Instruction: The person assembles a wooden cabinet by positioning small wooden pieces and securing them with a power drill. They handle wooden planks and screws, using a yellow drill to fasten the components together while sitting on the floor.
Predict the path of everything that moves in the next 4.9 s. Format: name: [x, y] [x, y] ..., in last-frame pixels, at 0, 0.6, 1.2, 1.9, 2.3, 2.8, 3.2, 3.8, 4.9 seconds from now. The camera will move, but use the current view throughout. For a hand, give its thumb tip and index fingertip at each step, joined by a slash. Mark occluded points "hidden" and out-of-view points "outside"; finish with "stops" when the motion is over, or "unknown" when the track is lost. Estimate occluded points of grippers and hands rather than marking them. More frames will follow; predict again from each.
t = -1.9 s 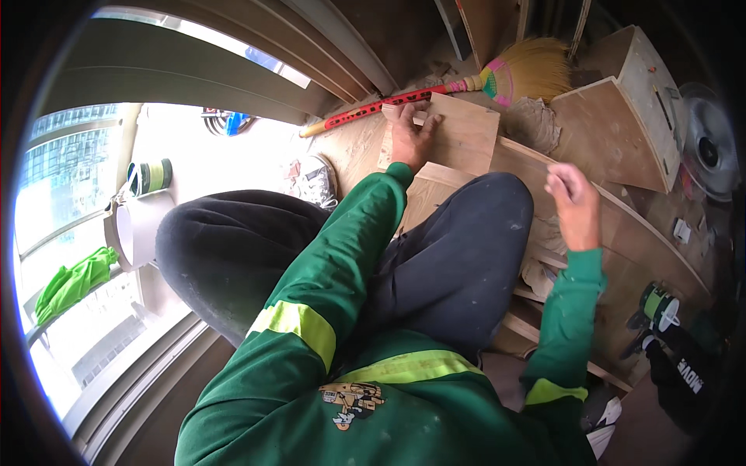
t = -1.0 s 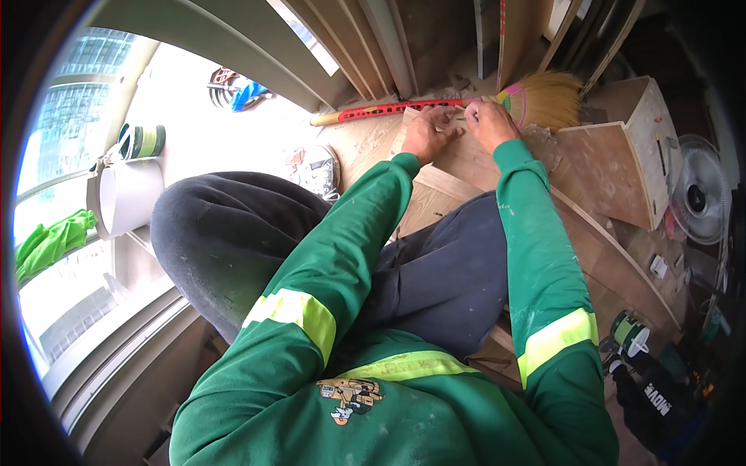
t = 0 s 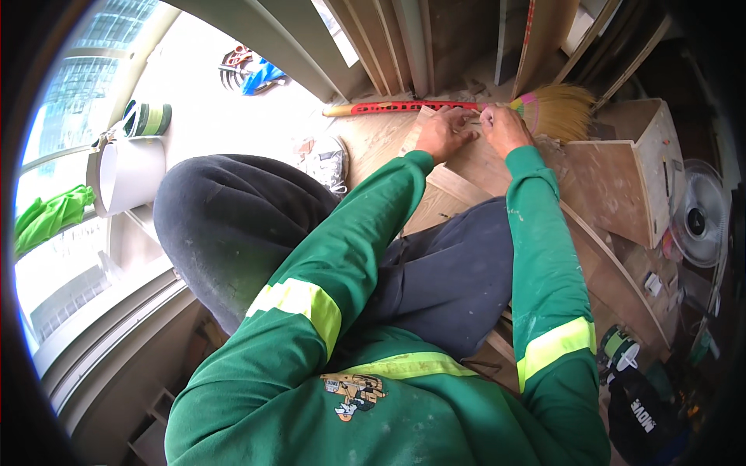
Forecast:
yellow cordless drill: hidden hidden hidden [484, 231] [553, 257] [568, 149] [541, 125] [536, 108] [530, 104]
left hand: [476, 136]/[470, 114] [460, 128]/[462, 121] [464, 123]/[453, 121] [460, 121]/[448, 120] [470, 128]/[457, 124] [478, 127]/[464, 124] stops
right hand: [484, 117]/[485, 117] [467, 118]/[464, 114] [559, 146]/[558, 142] [465, 242]/[462, 245] [530, 274]/[540, 270] [550, 168]/[550, 166] [525, 148]/[527, 144] [526, 136]/[526, 136] [521, 136]/[517, 130]

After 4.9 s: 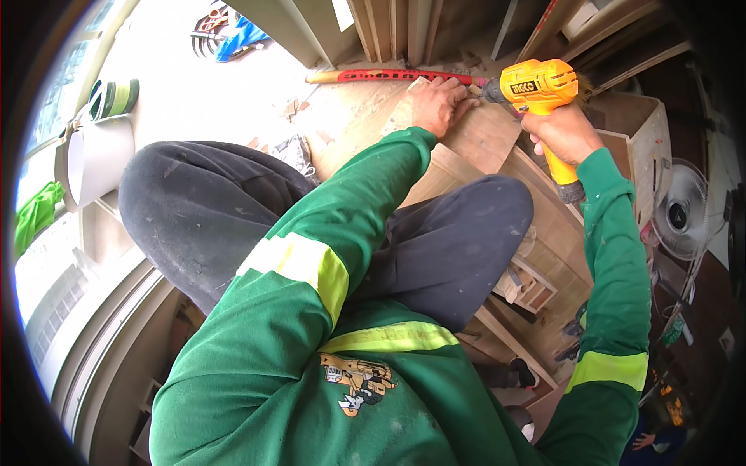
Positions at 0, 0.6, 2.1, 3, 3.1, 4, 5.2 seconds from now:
small square plywood piece: [485, 135] [484, 134] [469, 129] [456, 104] [458, 105] [457, 105] [475, 121]
yellow cordless drill: [539, 91] [534, 95] [573, 234] [494, 225] [494, 225] [494, 225] hidden
left hand: [478, 104]/[460, 100] [473, 121]/[455, 99] [457, 120]/[440, 114] [429, 116]/[432, 124] [428, 115]/[431, 123] [423, 116]/[428, 118] [449, 125]/[444, 105]
right hand: [526, 121]/[521, 114] [524, 124]/[521, 121] [550, 233]/[556, 225] [526, 259]/[527, 257] [543, 277]/[540, 275] [515, 278]/[514, 276] [490, 147]/[489, 142]

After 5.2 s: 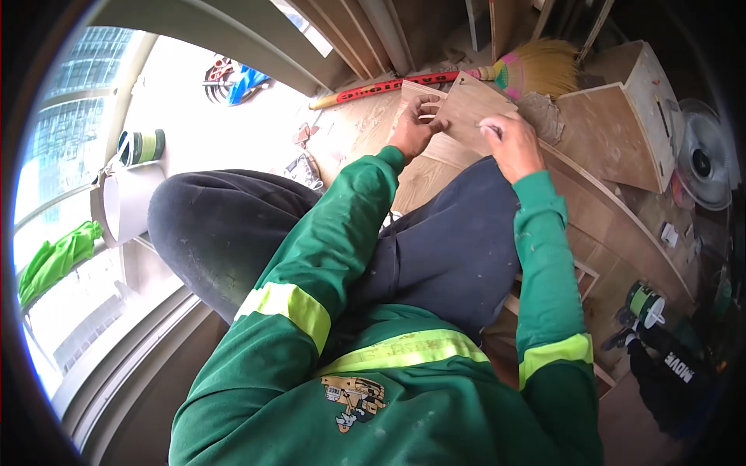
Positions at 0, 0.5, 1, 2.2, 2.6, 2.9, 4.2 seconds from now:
small square plywood piece: [472, 111] [472, 99] [469, 111] [468, 119] [468, 119] [471, 114] [495, 91]
small dark screw: [458, 80] [481, 67] [482, 68] hidden hidden hidden hidden
left hand: [447, 120]/[439, 102] [453, 98]/[449, 84] [458, 92]/[457, 84] [463, 105]/[444, 84] [462, 103]/[446, 85] [462, 93]/[450, 83] [444, 96]/[443, 92]
right hand: [488, 130]/[487, 125] [472, 95]/[471, 92] [466, 88]/[464, 83] [462, 82]/[462, 79] [464, 82]/[461, 79] [462, 81]/[461, 78] [450, 92]/[452, 87]

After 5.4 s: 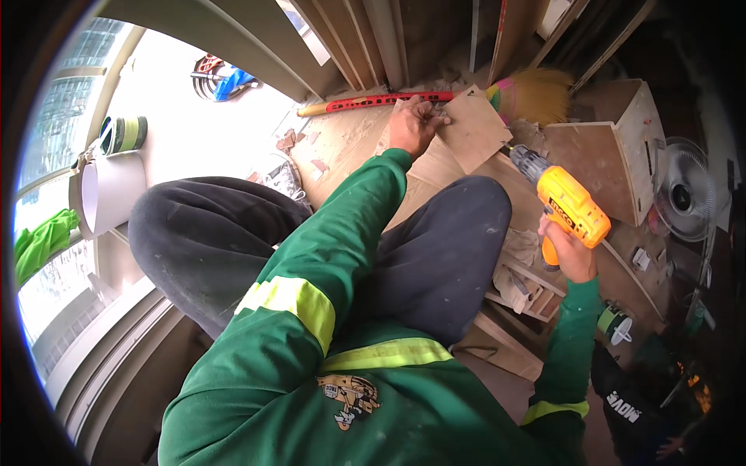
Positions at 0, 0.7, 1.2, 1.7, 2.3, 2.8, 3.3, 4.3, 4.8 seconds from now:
small square plywood piece: [472, 128] [471, 138] [473, 137] [473, 136] [473, 137] [474, 137] [474, 138] [470, 147] [467, 142]
yellow cordless drill: [567, 206] [516, 117] [500, 105] [503, 103] [500, 102] [495, 101] [495, 102] hidden hidden
left hand: [448, 121]/[434, 118] [453, 122]/[439, 119] [453, 124]/[439, 120] [452, 121]/[440, 116] [454, 121]/[438, 116] [453, 120]/[440, 115] [454, 121]/[440, 116] [458, 134]/[436, 129] [459, 129]/[445, 113]
right hand: [545, 223]/[544, 206] [502, 141]/[503, 134] [498, 135]/[496, 124] [496, 136]/[494, 128] [495, 135]/[494, 128] [492, 132]/[491, 126] [493, 131]/[491, 122] [492, 149]/[494, 150] [500, 165]/[502, 159]

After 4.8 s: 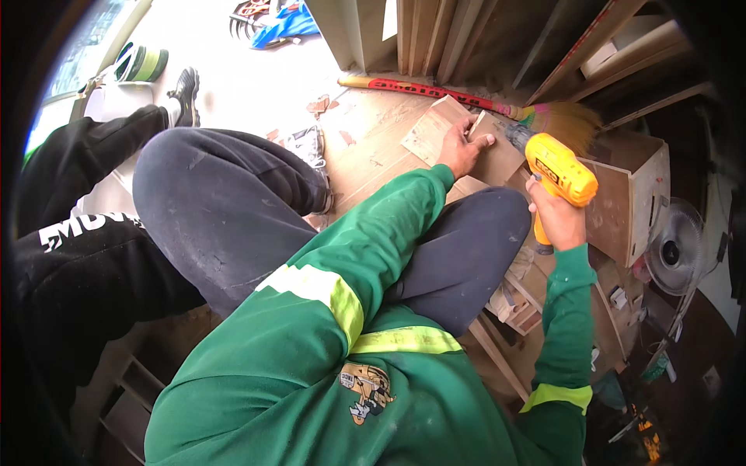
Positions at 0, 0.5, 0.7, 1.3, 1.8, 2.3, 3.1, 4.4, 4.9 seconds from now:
small square plywood piece: [498, 151] [506, 103] [524, 108] [580, 127] [562, 193] [524, 201] [470, 104] [418, 121] [431, 125]
yellow cordless drill: hidden [562, 267] [533, 264] [501, 236] hidden hidden hidden hidden hidden
left hand: [494, 138]/[483, 119] [503, 106]/[498, 84] [516, 112]/[520, 88] [562, 136]/[582, 134] [537, 204]/[565, 178] [508, 214]/[544, 180] [465, 74]/[465, 72] [392, 112]/[405, 119] [411, 134]/[413, 140]
right hand: [532, 183]/[533, 177] [550, 257]/[547, 255] [525, 253]/[521, 252] [501, 217]/[493, 211] [567, 209]/[566, 204] [538, 212]/[539, 214] [534, 146]/[534, 144] [466, 134]/[473, 121] [468, 139]/[475, 127]

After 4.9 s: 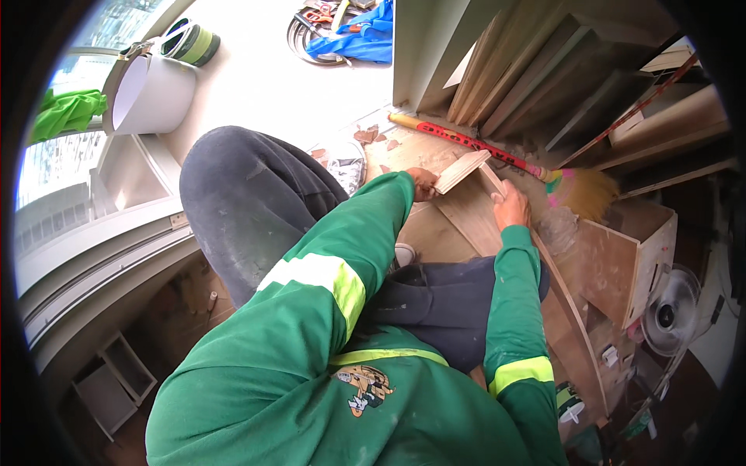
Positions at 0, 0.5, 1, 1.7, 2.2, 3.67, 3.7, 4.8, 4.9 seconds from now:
small square plywood piece: [462, 172] [472, 167] [546, 155] [457, 201] [474, 260] [460, 371] [460, 377] outside outside
long L-shaped plywood plank: [557, 301] [565, 292] [614, 359] hidden outside [558, 405] [556, 405] [551, 459] outside
left hand: [441, 178]/[443, 184] [448, 175]/[451, 173] [516, 160]/[529, 161] [466, 206]/[468, 196] [491, 258]/[502, 243] [462, 331]/[534, 355] [462, 334]/[534, 361] [502, 463]/[513, 460] [491, 453]/[524, 450]
right hand: [497, 194]/[505, 182] [516, 190]/[527, 180] [601, 194]/[612, 183] [579, 319]/[597, 316] [576, 339]/[592, 339] [482, 394]/[472, 385] [472, 387]/[462, 369] [472, 437]/[465, 413] [477, 430]/[470, 407]

